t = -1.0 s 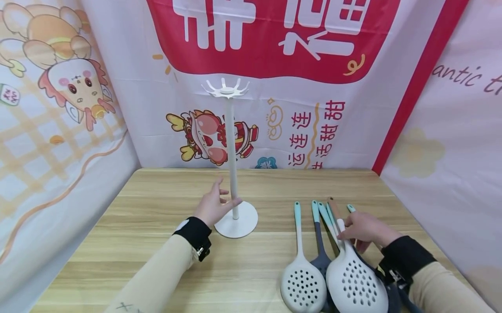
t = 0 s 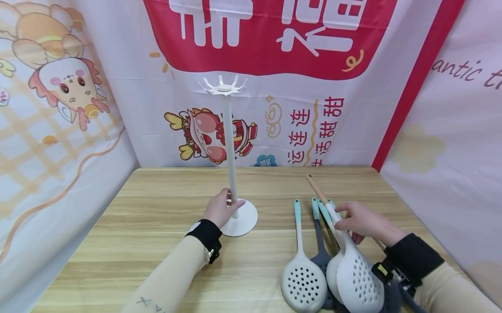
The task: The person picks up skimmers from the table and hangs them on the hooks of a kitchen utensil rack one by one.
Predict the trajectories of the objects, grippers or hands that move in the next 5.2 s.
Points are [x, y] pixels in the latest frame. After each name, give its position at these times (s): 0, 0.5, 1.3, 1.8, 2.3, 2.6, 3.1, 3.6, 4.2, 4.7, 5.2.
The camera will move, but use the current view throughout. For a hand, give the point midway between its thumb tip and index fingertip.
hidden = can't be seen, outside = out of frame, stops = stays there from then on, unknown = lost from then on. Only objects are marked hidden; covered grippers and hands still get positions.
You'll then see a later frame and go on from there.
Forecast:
white skimmer with wooden handle: [346, 238] [341, 230] [306, 181] [286, 173] [278, 167] [276, 168] [274, 169] [269, 168] [260, 166] [257, 164] [254, 162]
right hand: [330, 221] [322, 209] [299, 176] [280, 169] [272, 166] [269, 167] [269, 168] [263, 169] [253, 168] [249, 167] [246, 167]

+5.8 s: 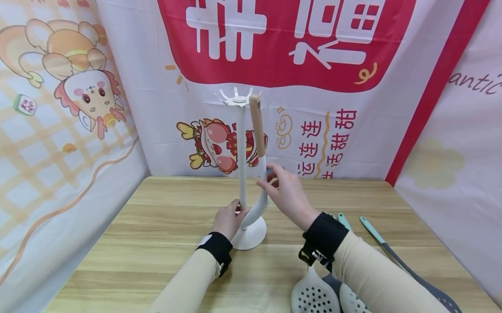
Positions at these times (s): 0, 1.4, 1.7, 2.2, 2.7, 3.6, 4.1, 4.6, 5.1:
white skimmer with mint handle: [351, 296] [351, 296] [351, 296] [354, 260] [353, 249] [313, 190] [301, 177] [289, 170] [285, 167]
left hand: [243, 207] [244, 217] stops
right hand: [256, 176] [347, 222] [347, 246] [347, 258] [344, 241] [311, 193] [303, 181] [294, 170] [291, 167]

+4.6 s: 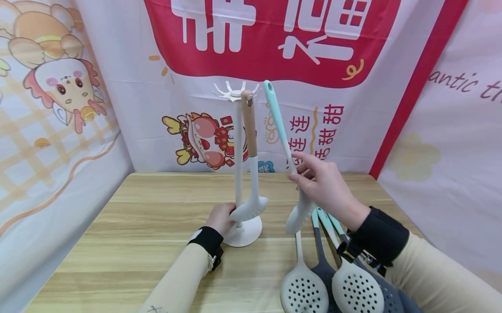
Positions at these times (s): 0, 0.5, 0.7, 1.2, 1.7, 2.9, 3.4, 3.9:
white skimmer with mint handle: [293, 168] [290, 165] [290, 166] [290, 168] [292, 169] [272, 169] [268, 167] [265, 166]
right hand: [286, 166] [283, 163] [283, 164] [283, 166] [285, 165] [266, 169] [261, 168] [259, 168]

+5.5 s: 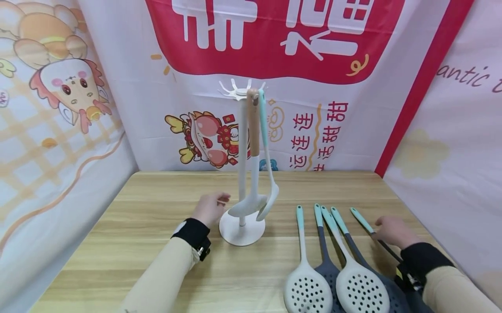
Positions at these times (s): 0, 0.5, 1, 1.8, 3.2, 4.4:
dark gray skimmer with mint handle: [384, 246] [379, 241] [379, 240] [347, 185] [305, 155] [296, 160]
left hand: [223, 200] [233, 155] [244, 159] stops

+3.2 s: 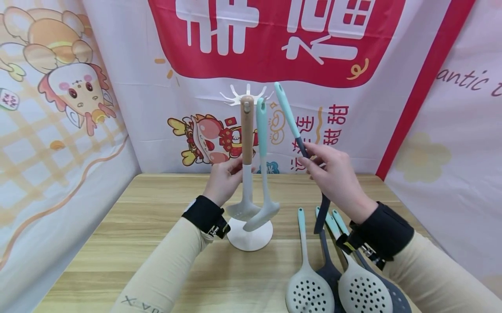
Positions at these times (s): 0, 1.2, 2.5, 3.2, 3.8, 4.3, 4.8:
dark gray skimmer with mint handle: [307, 157] [298, 163] [281, 164] [274, 165] stops
right hand: [294, 154] [288, 158] [271, 163] [264, 164] [265, 168] [294, 179] [321, 206]

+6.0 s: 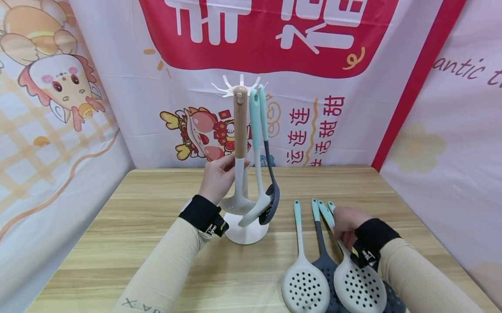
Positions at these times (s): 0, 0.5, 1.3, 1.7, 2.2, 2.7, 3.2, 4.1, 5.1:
white skimmer with mint handle: [343, 246] [341, 243] [326, 186] hidden hidden [271, 142] [269, 142] [259, 146] [256, 147]
right hand: [333, 235] [328, 228] [310, 177] [307, 161] [296, 148] [289, 142] [285, 143] [282, 147] [278, 151]

